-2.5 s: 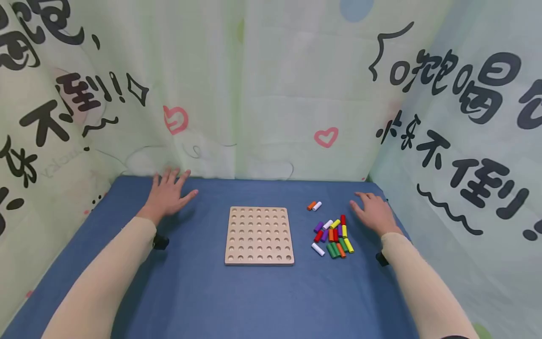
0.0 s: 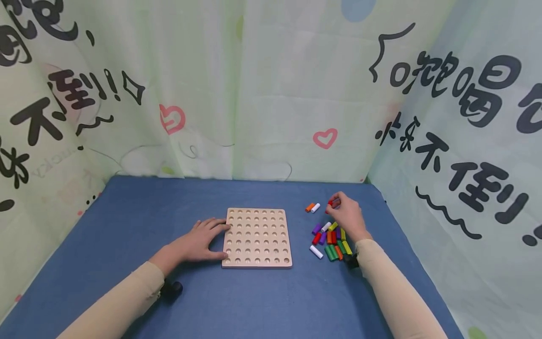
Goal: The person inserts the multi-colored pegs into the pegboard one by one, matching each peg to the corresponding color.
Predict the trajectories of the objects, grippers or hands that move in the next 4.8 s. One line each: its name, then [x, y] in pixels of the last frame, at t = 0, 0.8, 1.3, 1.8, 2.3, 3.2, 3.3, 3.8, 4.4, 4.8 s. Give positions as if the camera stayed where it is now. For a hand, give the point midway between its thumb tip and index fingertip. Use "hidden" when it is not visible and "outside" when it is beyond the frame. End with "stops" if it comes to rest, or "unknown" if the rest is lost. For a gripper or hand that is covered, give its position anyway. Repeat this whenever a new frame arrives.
red peg: [332, 202] [307, 206] [293, 206] [284, 207] stops
right hand: [335, 204] [316, 204] [301, 205] [293, 206] [290, 208] [294, 209] [299, 209] [310, 215] [320, 230] [322, 237]

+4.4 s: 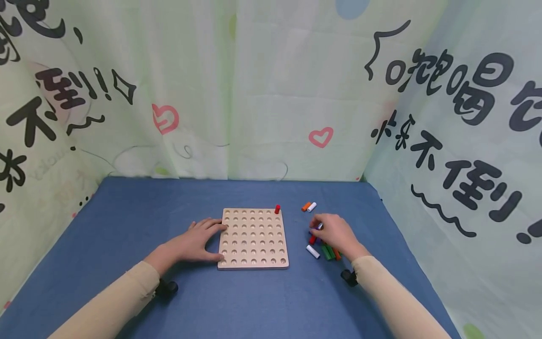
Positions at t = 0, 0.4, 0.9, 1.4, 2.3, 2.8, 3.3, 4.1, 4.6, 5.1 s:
red peg: [313, 239] [312, 239] [311, 237] [309, 236] [306, 226] [300, 223] [295, 216] [278, 211] [273, 207] [270, 208]
right hand: [317, 230] [318, 236] [317, 238] [315, 238] [310, 227] [304, 224] [298, 219] [286, 211] [281, 206] [279, 206]

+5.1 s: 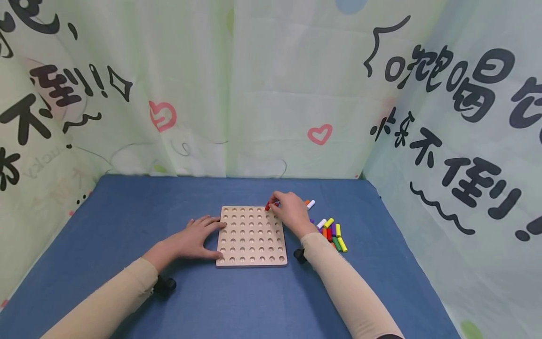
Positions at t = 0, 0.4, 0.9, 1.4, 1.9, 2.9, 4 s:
right hand: [277, 204] [278, 205] [277, 205] [277, 206] [277, 207] [295, 209] [331, 227]

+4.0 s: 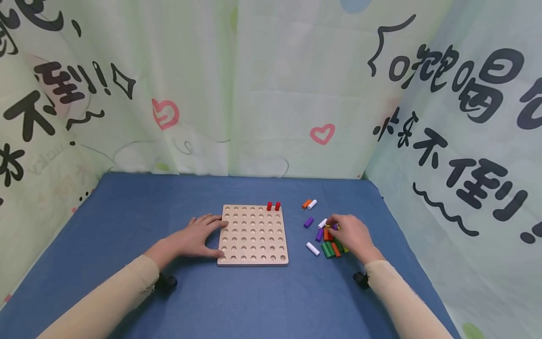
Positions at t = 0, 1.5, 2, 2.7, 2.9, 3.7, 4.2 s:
red peg: hidden [332, 233] [330, 224] [320, 219] [316, 219] [297, 218] [284, 213]
right hand: [333, 227] [334, 228] [332, 225] [322, 221] [319, 220] [304, 217] [292, 213]

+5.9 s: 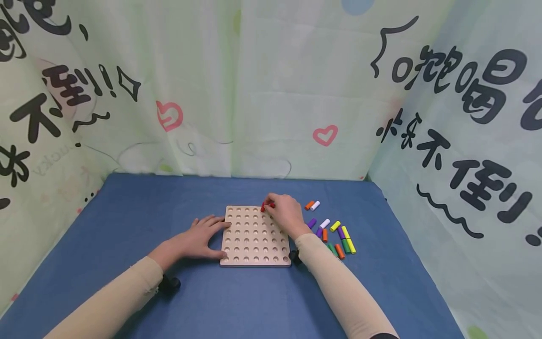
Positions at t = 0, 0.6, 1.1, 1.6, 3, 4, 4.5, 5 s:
yellow peg: [346, 232] [346, 232] [346, 232] [346, 232] [345, 230] [341, 224] [329, 224] [311, 218]
right hand: [272, 206] [273, 207] [279, 205] [304, 207] [345, 228] [343, 223] [332, 217] [317, 213]

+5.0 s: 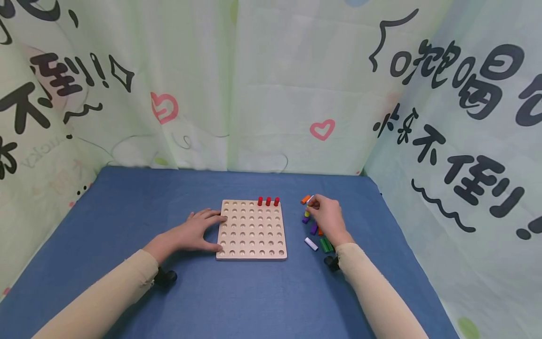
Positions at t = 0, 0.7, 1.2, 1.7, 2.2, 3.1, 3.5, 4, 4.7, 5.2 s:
yellow peg: [307, 213] [284, 207] [278, 208] stops
right hand: [313, 207] [292, 202] [287, 203] [285, 204] [285, 206] [313, 212] [326, 213] [335, 217] [335, 214] [334, 211]

